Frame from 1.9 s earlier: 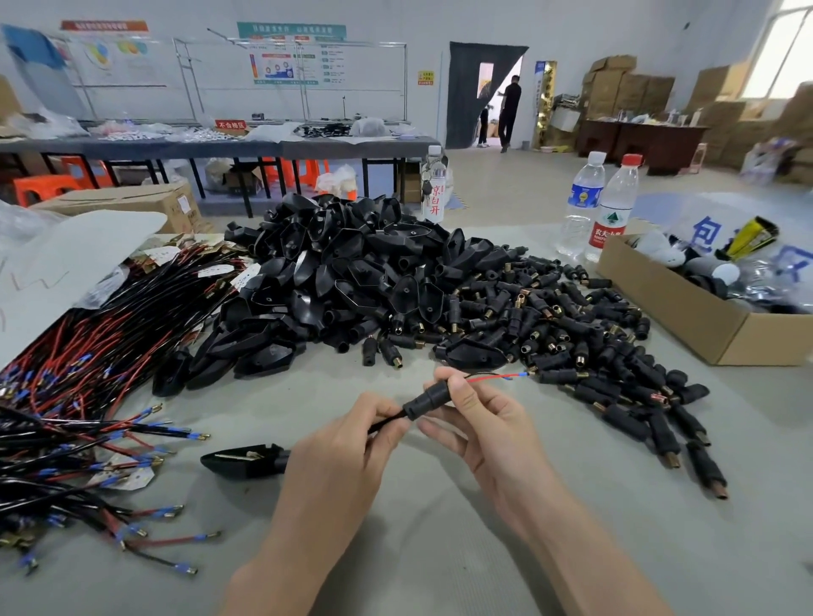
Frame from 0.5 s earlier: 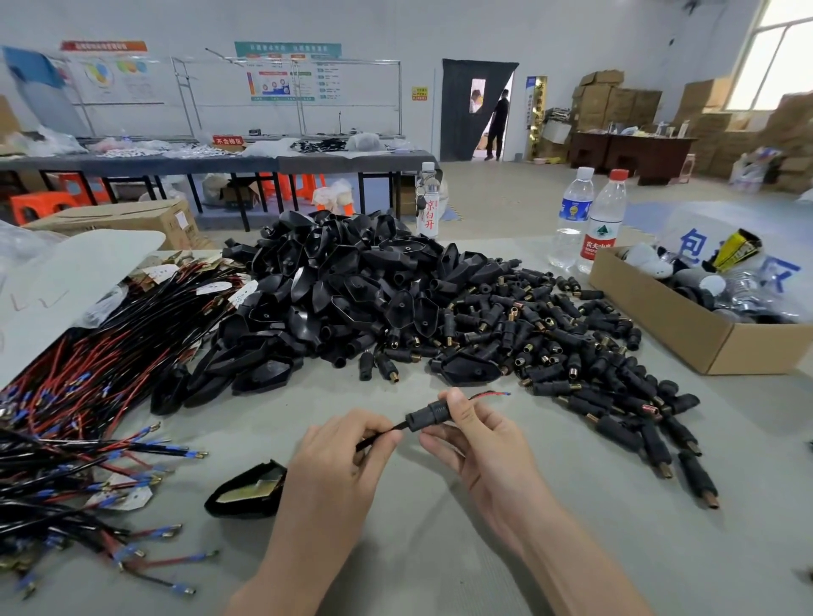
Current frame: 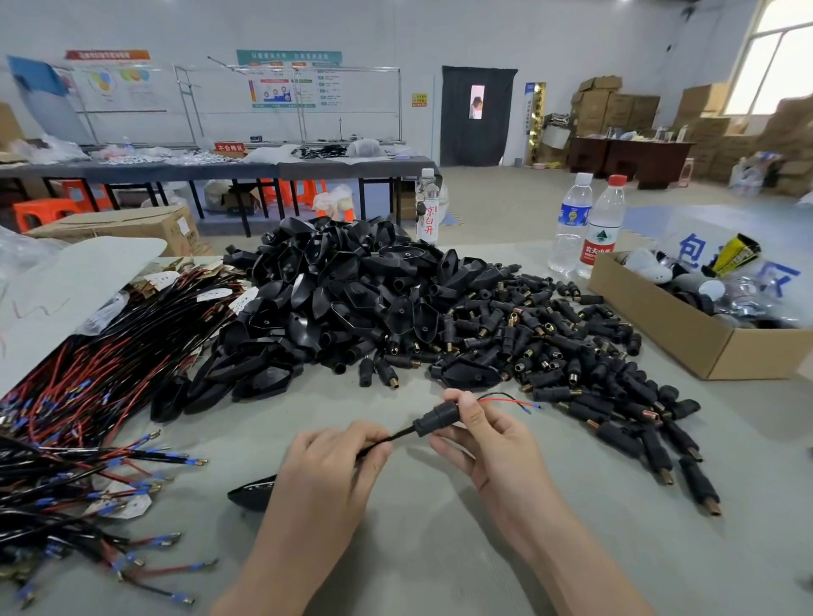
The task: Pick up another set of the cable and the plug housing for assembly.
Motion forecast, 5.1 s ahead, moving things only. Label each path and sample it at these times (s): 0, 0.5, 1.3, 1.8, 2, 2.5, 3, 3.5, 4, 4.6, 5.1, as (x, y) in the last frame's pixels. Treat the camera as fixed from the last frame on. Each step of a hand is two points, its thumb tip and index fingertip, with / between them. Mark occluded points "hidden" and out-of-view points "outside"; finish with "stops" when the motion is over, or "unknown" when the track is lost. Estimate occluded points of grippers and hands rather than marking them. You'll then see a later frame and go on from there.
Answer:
black pointed plastic housing: (254, 493) (250, 500) (259, 497) (308, 479) (326, 472) (366, 458) (366, 447) (373, 446) (379, 437) (374, 448) hidden
black cable with red lead and blue terminals: (396, 434) (388, 440) (457, 411) (472, 407) (491, 404) (510, 411) (514, 414) (521, 423) (529, 415) (523, 417) (394, 441)
black rubber plug stem with brass thread: (437, 418) (426, 425) (400, 442) (374, 441) (388, 441) (417, 433) (405, 433) (406, 435) (420, 424) (401, 430) (243, 458)
left hand: (390, 445)/(387, 447) (377, 446)/(366, 457) (396, 455)/(395, 446) (367, 455)/(363, 450) (378, 455)/(373, 447) (386, 471)/(384, 441) (389, 453)/(382, 421) (394, 457)/(384, 423) (397, 451)/(389, 415) (398, 447)/(384, 410) (257, 471)/(244, 459)
right hand: (462, 392)/(436, 395) (453, 401)/(426, 404) (435, 411)/(411, 423) (557, 373)/(533, 379) (450, 403)/(435, 411) (439, 413)/(432, 418) (423, 427)/(426, 415) (428, 418)/(419, 416) (463, 400)/(444, 403) (450, 399)/(429, 401) (311, 426)/(280, 433)

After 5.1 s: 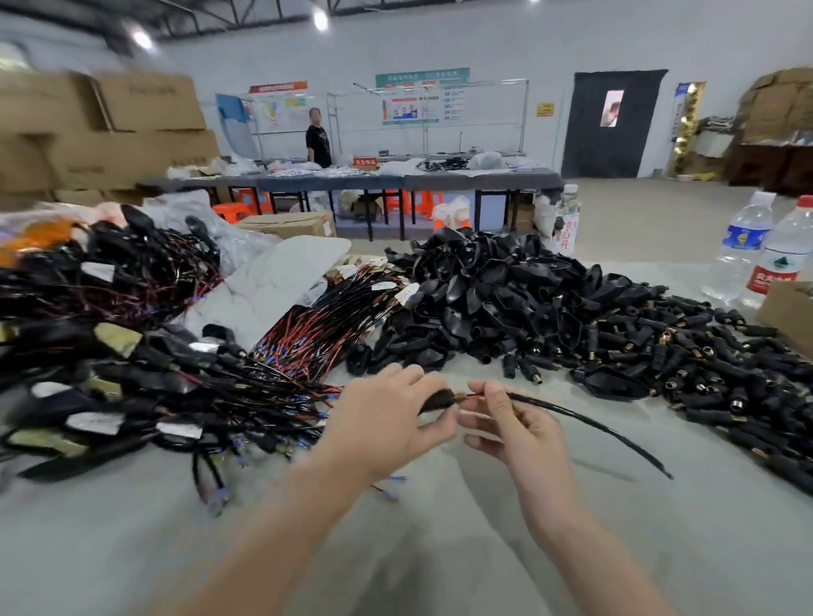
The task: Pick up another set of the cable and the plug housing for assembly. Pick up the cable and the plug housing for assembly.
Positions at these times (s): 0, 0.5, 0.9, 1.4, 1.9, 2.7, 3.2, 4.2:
black and red cable with white LED board: hidden hidden hidden hidden hidden (389, 280) (461, 390) (503, 378)
black and red cable with white LED board: hidden hidden hidden hidden hidden (453, 289) (451, 344) (451, 344)
left hand: (450, 410)/(436, 402) (176, 300)/(179, 256) (293, 347)/(296, 326) (337, 323)/(329, 317) (352, 307)/(340, 324) (369, 244)/(382, 242) (440, 357)/(453, 359) (479, 360)/(488, 370)
right hand: (491, 386)/(465, 387) (290, 388)/(271, 381) (409, 396)/(390, 386) (496, 368)/(478, 363) (578, 360)/(564, 347) (550, 376)/(537, 361) (546, 375)/(533, 360) (628, 354)/(622, 351)

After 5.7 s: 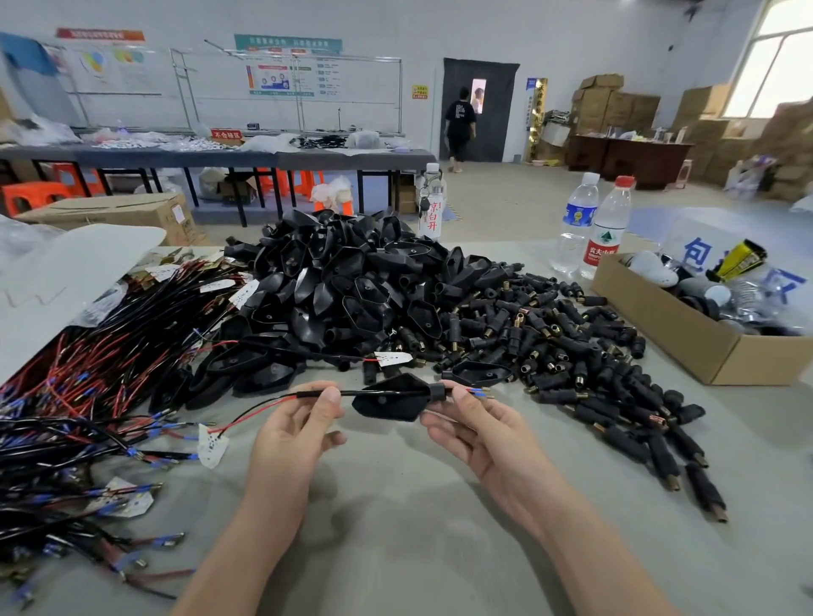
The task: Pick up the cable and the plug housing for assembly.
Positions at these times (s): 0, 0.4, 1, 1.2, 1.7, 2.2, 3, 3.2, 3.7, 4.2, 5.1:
black and red cable with white LED board: (346, 392) (330, 414) (425, 387) (430, 388) (464, 387) (468, 397) (480, 390) (479, 393) (436, 393) (411, 417) (401, 424)
black pointed plastic housing: (394, 398) (381, 416) (364, 412) (363, 414) (364, 417) (358, 413) (355, 409) (354, 414) (301, 408) (248, 451) (226, 463)
left hand: (330, 395)/(337, 389) (369, 419)/(370, 391) (361, 412)/(374, 406) (371, 415)/(367, 431) (365, 419)/(365, 424) (338, 414)/(348, 384) (329, 400)/(342, 400) (331, 409)/(344, 398) (278, 403)/(291, 384) (389, 442)/(398, 416) (395, 440)/(396, 414)
right hand: (455, 390)/(433, 389) (455, 388)/(426, 390) (535, 373)/(508, 365) (540, 374)/(513, 365) (578, 376)/(553, 363) (563, 381)/(541, 366) (590, 379)/(568, 365) (588, 379)/(565, 365) (541, 371)/(527, 364) (484, 378)/(470, 377) (485, 379)/(467, 376)

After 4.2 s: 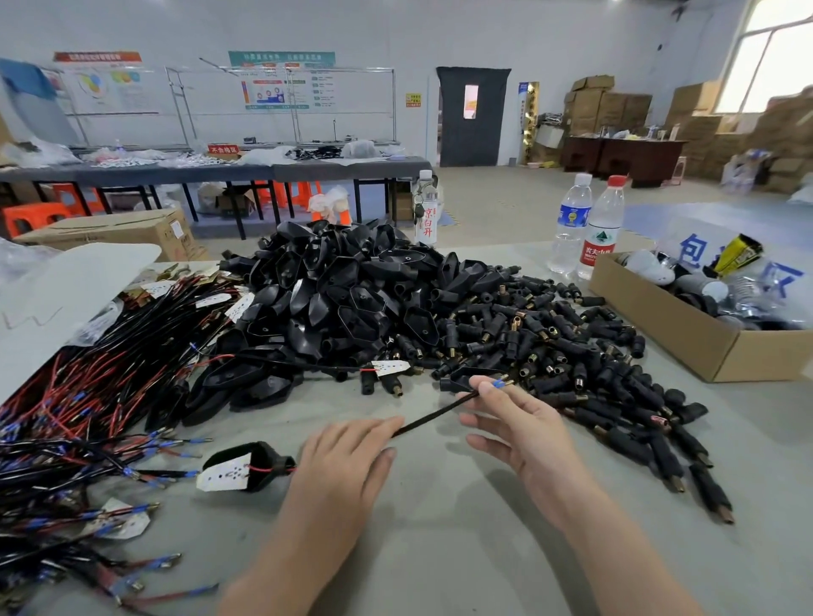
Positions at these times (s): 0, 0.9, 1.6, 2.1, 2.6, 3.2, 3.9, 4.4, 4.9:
black and red cable with white LED board: (409, 427) (399, 434) (368, 463) (366, 463) (368, 469) (367, 473) (370, 477) (369, 477) (362, 470)
black pointed plastic housing: (244, 467) (222, 481) (166, 497) (167, 497) (169, 497) (175, 497) stops
black rubber plug stem with brass thread: hidden hidden hidden (549, 399) (507, 387) (478, 406) (471, 410) (469, 409) (459, 428)
left hand: (387, 453)/(396, 426) (393, 451)/(394, 424) (388, 441)/(385, 454) (385, 438)/(382, 455) (396, 440)/(380, 462) (400, 445)/(379, 454) (404, 450)/(384, 461) (405, 449)/(386, 458) (399, 447)/(379, 449)
right hand: (482, 385)/(467, 383) (482, 385)/(464, 383) (487, 404)/(492, 364) (538, 408)/(546, 381) (497, 393)/(495, 374) (475, 391)/(473, 374) (483, 426)/(443, 402) (488, 425)/(444, 405) (481, 444)/(435, 434)

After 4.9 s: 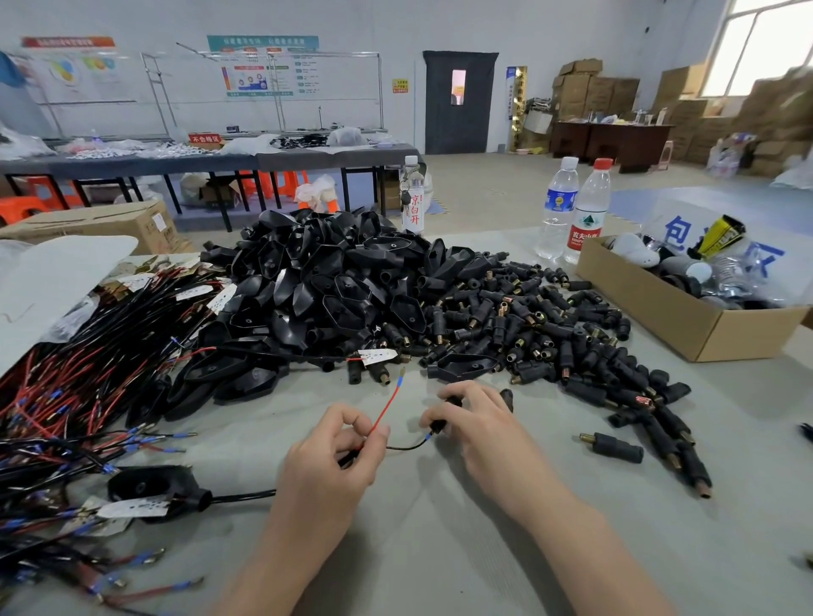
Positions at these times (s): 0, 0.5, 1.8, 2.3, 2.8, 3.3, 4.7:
black and red cable with white LED board: (347, 458) (340, 455) (358, 459) (341, 452) (346, 457) (348, 454) (260, 505)
black pointed plastic housing: (156, 490) (155, 493) (169, 490) (172, 492) stops
black rubber plug stem with brass thread: (446, 414) (440, 419) (411, 435) (417, 425) (416, 427) stops
left hand: (384, 435)/(364, 437) (376, 426)/(359, 433) (376, 401)/(391, 413) (376, 436)/(366, 453) (388, 437)/(373, 455) (381, 440)/(379, 456) (385, 424)/(388, 435)
right hand: (468, 430)/(421, 421) (450, 426)/(412, 425) (417, 436)/(394, 429) (427, 435)/(401, 425) (426, 433)/(400, 427) (421, 435)/(394, 425) (411, 433)/(392, 428)

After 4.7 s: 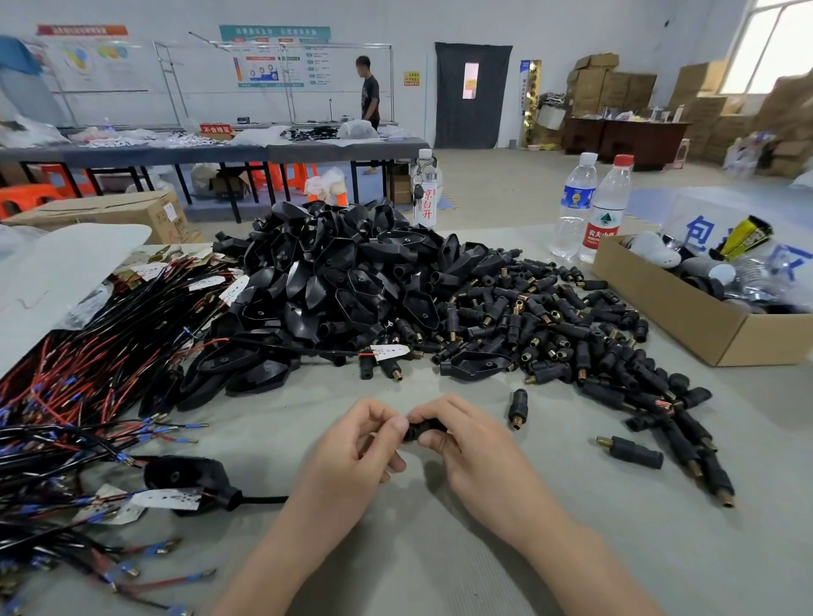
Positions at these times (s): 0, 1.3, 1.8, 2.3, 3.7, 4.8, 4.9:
black and red cable with white LED board: (273, 499) (360, 450) (363, 438) (373, 434) (392, 420) stops
black pointed plastic housing: (191, 483) (176, 486) (161, 489) (176, 483) (225, 467) stops
black rubber plug stem with brass thread: (426, 428) (431, 425) (413, 421) (404, 421) (440, 405) (425, 417) (432, 410)
left hand: (399, 421)/(402, 432) (385, 441)/(388, 434) (397, 437)/(394, 409) (392, 428)/(387, 439) (389, 422)/(389, 427) (396, 428)/(393, 428) (389, 427)/(387, 420)
right hand: (425, 431)/(406, 425) (423, 428)/(409, 415) (442, 410)/(435, 391) (480, 379)/(469, 369) (455, 381)/(438, 399) (442, 388)/(417, 412) (455, 383)/(432, 402)

